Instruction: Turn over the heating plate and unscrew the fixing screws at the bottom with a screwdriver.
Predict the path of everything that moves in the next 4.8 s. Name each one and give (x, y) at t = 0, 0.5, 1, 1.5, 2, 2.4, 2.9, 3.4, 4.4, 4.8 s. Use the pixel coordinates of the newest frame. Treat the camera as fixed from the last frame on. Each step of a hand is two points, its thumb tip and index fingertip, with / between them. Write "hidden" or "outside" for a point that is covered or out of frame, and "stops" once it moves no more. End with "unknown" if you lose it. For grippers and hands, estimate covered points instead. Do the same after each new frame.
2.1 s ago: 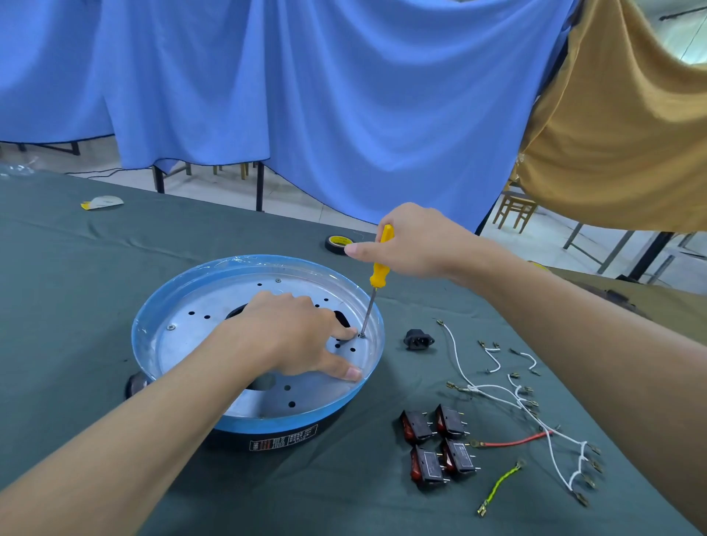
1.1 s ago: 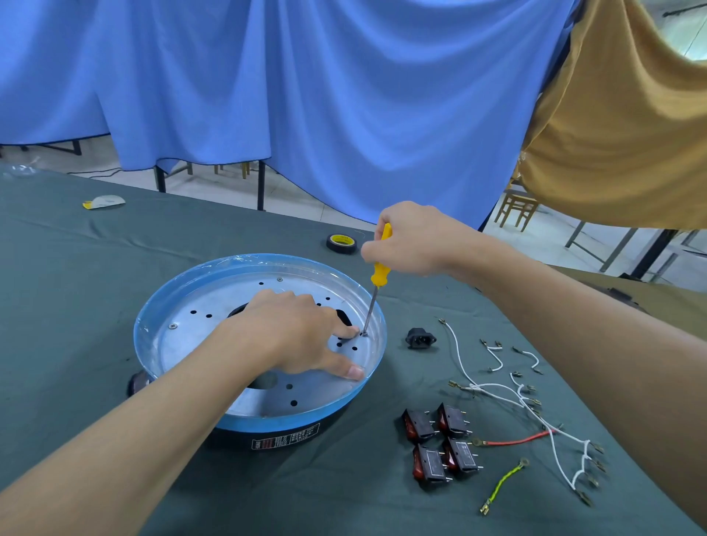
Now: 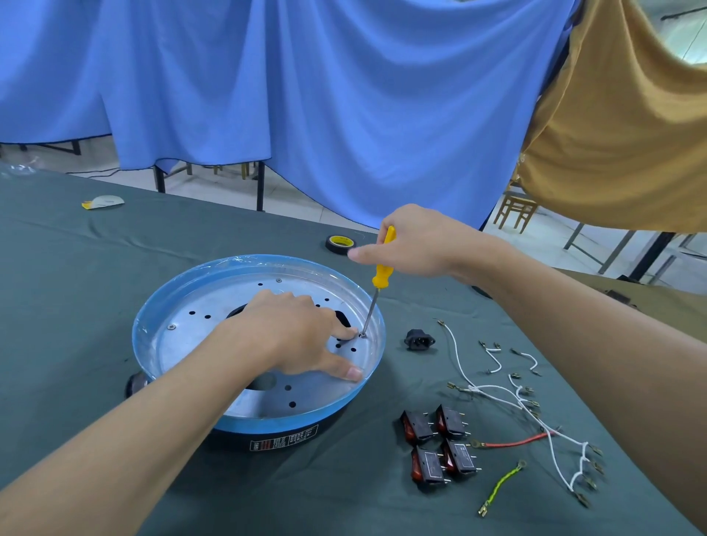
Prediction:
yellow-handled screwdriver: (381, 279) (379, 276) (376, 265) (375, 276) (398, 232) (371, 282) (360, 307) (362, 307) (410, 289) (399, 305)
long silver screw: (362, 336) (361, 335) (361, 334) (362, 335) (363, 334) (363, 334) (361, 335) (374, 330) (397, 321) (400, 320)
right hand: (354, 254)/(390, 259) (361, 257)/(386, 261) (368, 248)/(386, 252) (364, 261)/(384, 259) (385, 198)/(415, 216) (354, 310)/(366, 306) (366, 323)/(365, 325) (357, 329)/(370, 321) (407, 316)/(411, 317) (384, 322)/(395, 326)

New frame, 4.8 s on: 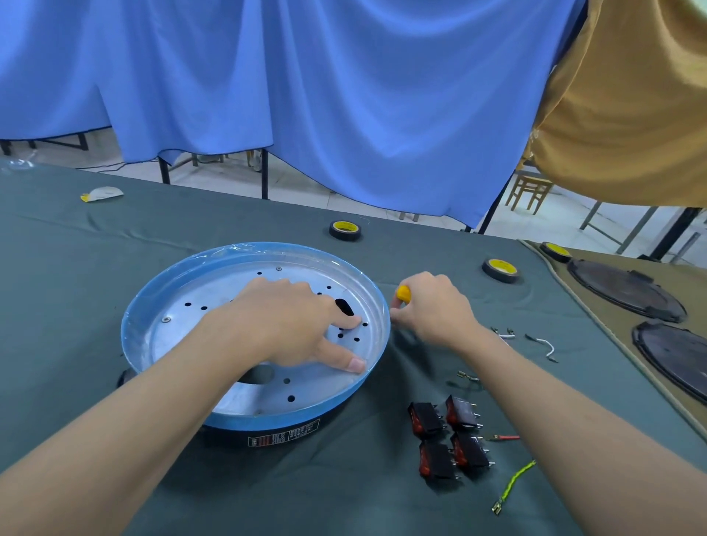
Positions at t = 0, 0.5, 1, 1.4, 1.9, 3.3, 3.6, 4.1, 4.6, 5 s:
yellow-handled screwdriver: (404, 293) (434, 265) (410, 288) (386, 297) (408, 324) (369, 315) (373, 297) (374, 294) (330, 325) (368, 359)
round blue-rimmed heating plate: (255, 335) (255, 335) (255, 335) (256, 335) (262, 335) (203, 331) stops
long silver screw: (392, 317) (378, 328) stops
left hand: (373, 357)/(367, 314) (372, 354)/(368, 313) (372, 358)/(367, 314) (370, 358)/(367, 315) (385, 353)/(350, 315) (340, 330)/(327, 311) (345, 329)/(316, 329) (339, 327)/(312, 336) (248, 326)/(213, 330) (249, 341)/(213, 360)
right hand: (389, 310)/(401, 314) (423, 280)/(423, 282) (413, 300)/(423, 293) (394, 315)/(395, 323) (362, 319)/(378, 319) (346, 347)/(349, 341) (375, 318)/(375, 320) (378, 305)/(379, 307) (311, 344)/(333, 361) (332, 329)/(332, 341)

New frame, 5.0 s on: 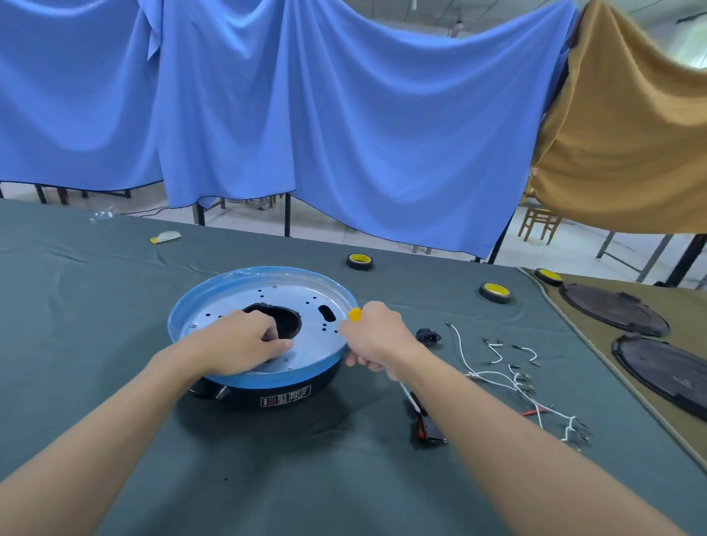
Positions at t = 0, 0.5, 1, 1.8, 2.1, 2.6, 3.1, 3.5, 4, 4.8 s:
yellow-handled screwdriver: (379, 354) (391, 365) (362, 319) (357, 289) (382, 285) (375, 263) (361, 293) (359, 294) (363, 294) (352, 293)
round blue-rimmed heating plate: (264, 329) (261, 348) (257, 368) (253, 374) (254, 379) (253, 379) (254, 379) (255, 378) (254, 377) (260, 370)
left hand: (291, 341)/(266, 354) (317, 364)/(297, 358) (332, 394)/(322, 347) (338, 384)/(302, 353) (340, 376)/(333, 333) (341, 375)/(339, 355) (341, 381)/(335, 358) (342, 379)/(335, 358) (341, 384)/(341, 355) (338, 369)/(316, 362)
right hand: (352, 331)/(351, 340) (371, 339)/(367, 339) (371, 336)/(371, 332) (355, 301)/(368, 299) (354, 233)/(366, 263) (379, 218)/(383, 232) (362, 251)/(366, 263) (358, 251)/(364, 264) (357, 255)/(371, 270) (323, 263)/(358, 274)

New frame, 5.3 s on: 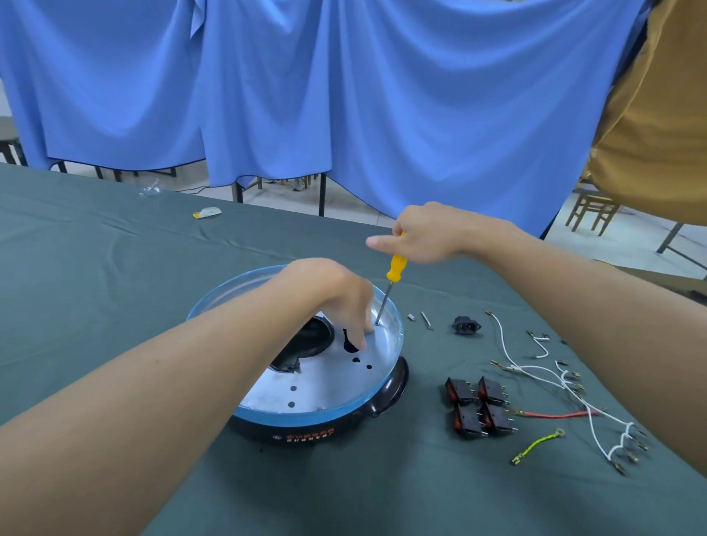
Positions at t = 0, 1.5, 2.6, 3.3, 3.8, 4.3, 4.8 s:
left hand: (367, 343)/(357, 336) (368, 361)/(372, 333) stops
right hand: (371, 241)/(417, 249) (382, 249)/(399, 253) (387, 247)/(402, 253) (386, 247)/(393, 248) (379, 248)/(395, 257) (370, 249)/(390, 250) (386, 250)/(394, 250)

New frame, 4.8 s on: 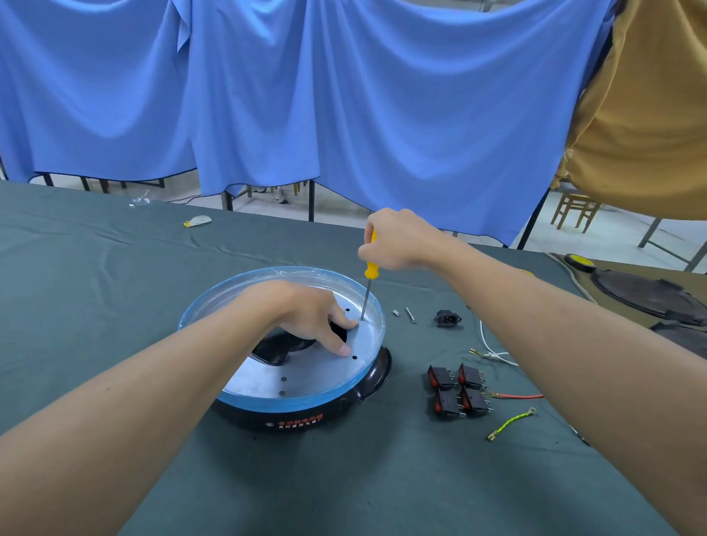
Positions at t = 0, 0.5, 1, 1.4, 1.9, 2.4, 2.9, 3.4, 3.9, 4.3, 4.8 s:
right hand: (367, 249)/(375, 249) (360, 247)/(377, 252) (357, 244)/(384, 251) (365, 249)/(388, 255) (357, 253)/(369, 252) (351, 246)/(378, 253) (365, 247)/(378, 250) (372, 249)/(384, 253) (364, 254)/(383, 256) (358, 251)/(376, 253) (359, 245)/(384, 254)

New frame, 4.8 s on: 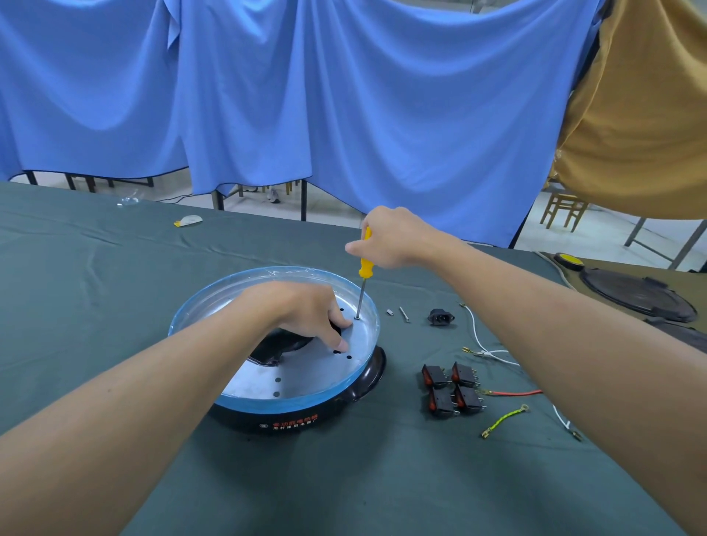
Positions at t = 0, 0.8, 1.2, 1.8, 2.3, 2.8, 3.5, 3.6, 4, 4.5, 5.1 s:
right hand: (353, 245)/(378, 254) (359, 255)/(365, 247) (356, 251)/(369, 250) (354, 246)/(366, 254) (359, 246)/(381, 256) (360, 247)/(371, 256) (358, 250)/(369, 252) (352, 248)/(373, 254) (360, 252)/(380, 255) (360, 252)/(381, 257) (360, 256)/(366, 262)

